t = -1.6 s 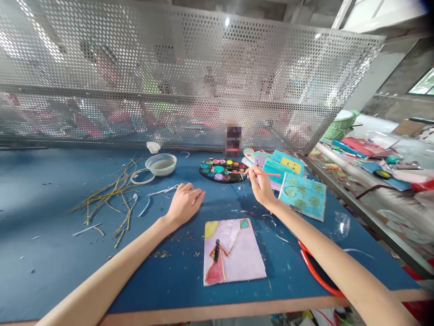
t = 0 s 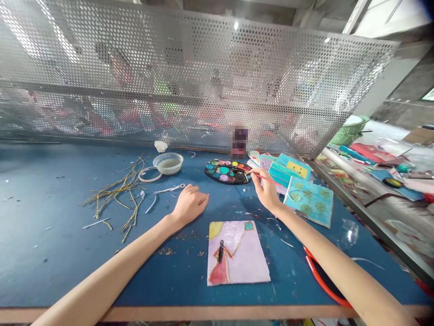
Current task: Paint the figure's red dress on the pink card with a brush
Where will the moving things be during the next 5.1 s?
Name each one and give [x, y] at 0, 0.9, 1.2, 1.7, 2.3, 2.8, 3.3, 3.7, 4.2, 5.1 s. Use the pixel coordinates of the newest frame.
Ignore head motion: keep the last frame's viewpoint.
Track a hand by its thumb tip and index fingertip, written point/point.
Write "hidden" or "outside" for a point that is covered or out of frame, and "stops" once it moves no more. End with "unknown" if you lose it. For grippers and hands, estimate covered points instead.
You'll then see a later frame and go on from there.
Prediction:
red paintbrush: [262, 177] [263, 178] [263, 176] [269, 168] [271, 171] [268, 169] [270, 168] stops
right hand: [254, 175]/[249, 174] [256, 175]/[249, 175] [256, 175]/[250, 175] [265, 167]/[260, 168] [263, 169]/[258, 169] [264, 167]/[259, 170] stops

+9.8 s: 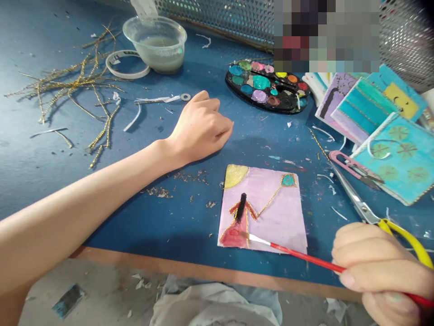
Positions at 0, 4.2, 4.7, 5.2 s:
red paintbrush: [339, 269] hidden hidden [390, 278]

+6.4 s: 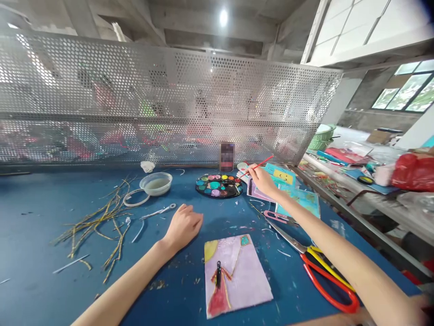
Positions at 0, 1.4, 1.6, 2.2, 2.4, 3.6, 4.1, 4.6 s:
red paintbrush: [256, 167] [285, 297] [262, 304] [257, 322] [259, 325] outside outside outside
right hand: [244, 173]/[245, 169] [279, 301]/[274, 307] [278, 318]/[273, 317] outside outside outside unknown

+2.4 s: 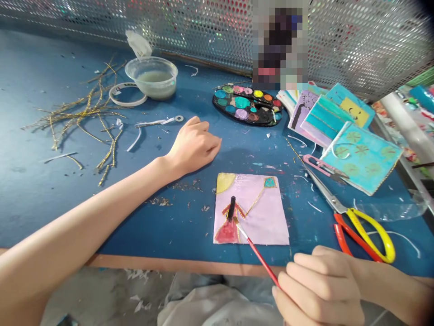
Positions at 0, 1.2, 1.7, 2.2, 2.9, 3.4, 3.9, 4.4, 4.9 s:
red paintbrush: [275, 279] [279, 299] [276, 297] [273, 295] [275, 290] [272, 291] [272, 288] [299, 248] [327, 203]
right hand: [298, 313]/[278, 299] [285, 301]/[281, 317] unknown

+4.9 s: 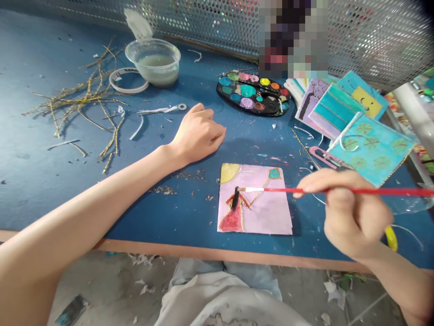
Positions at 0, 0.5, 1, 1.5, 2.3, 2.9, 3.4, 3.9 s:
red paintbrush: [337, 191] [379, 137] [355, 188] [334, 194] [321, 196] [318, 200] [317, 204] [317, 212]
right hand: [331, 191]/[307, 192] [325, 150]/[305, 162] [298, 193]/[278, 201] [280, 205]/[269, 209] [265, 209]/[262, 211] [263, 209]/[261, 213] [266, 210]/[264, 214] [261, 218]/[259, 216]

